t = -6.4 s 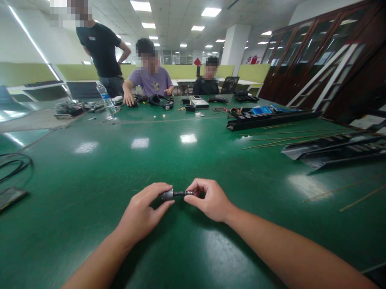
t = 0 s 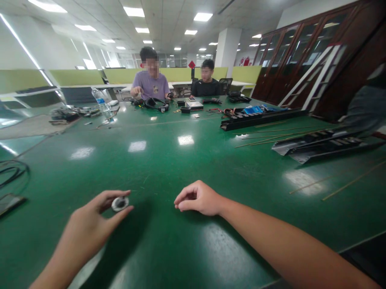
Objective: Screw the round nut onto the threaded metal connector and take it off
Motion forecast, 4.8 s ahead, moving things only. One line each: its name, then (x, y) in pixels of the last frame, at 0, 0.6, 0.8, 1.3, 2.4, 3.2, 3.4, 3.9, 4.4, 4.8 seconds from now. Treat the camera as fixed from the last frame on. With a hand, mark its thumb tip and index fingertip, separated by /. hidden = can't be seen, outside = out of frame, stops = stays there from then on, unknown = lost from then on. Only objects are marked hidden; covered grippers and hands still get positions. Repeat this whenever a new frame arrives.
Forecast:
right hand: (178, 209)/(175, 204) (182, 202)/(179, 189) (181, 202)/(179, 190) (181, 200)/(178, 193) (180, 196)/(178, 193) stops

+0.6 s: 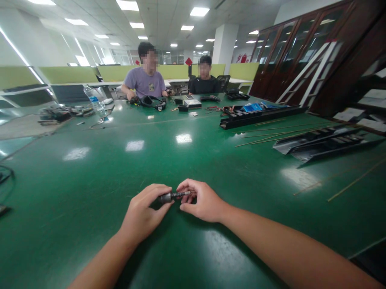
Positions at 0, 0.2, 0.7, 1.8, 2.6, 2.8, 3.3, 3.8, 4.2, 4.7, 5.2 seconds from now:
small dark round nut: (177, 195) (179, 198) (181, 197) (182, 197) (181, 197) (181, 197) (181, 196) (181, 196) (181, 194) (183, 193) (184, 191)
right hand: (182, 209)/(178, 194) (180, 209)/(178, 195) (180, 207)/(177, 198) (180, 202)/(177, 199) (180, 201)/(177, 200) (180, 202)/(178, 200) (180, 201)/(178, 198) (180, 201)/(178, 198) (179, 200)/(178, 197) (179, 199)/(179, 195) (180, 197)/(181, 194)

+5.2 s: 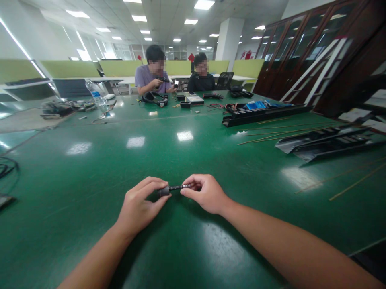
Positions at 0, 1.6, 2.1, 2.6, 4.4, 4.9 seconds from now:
small dark round nut: (185, 186) (187, 184) (186, 184) (183, 195) hidden hidden
right hand: (181, 192)/(182, 189) (183, 190)/(185, 185) (182, 190)/(184, 186) (178, 204)/(178, 197) (182, 189)/(178, 194) (180, 191)/(175, 191)

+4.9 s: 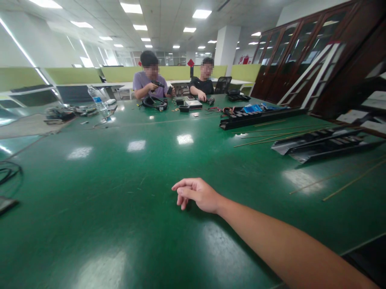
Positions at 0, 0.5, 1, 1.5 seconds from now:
threaded metal connector: hidden (121, 207) (170, 198) (172, 198)
right hand: (177, 192)/(173, 192) (178, 200)/(174, 191) (182, 201)/(175, 190) (179, 204)/(173, 195)

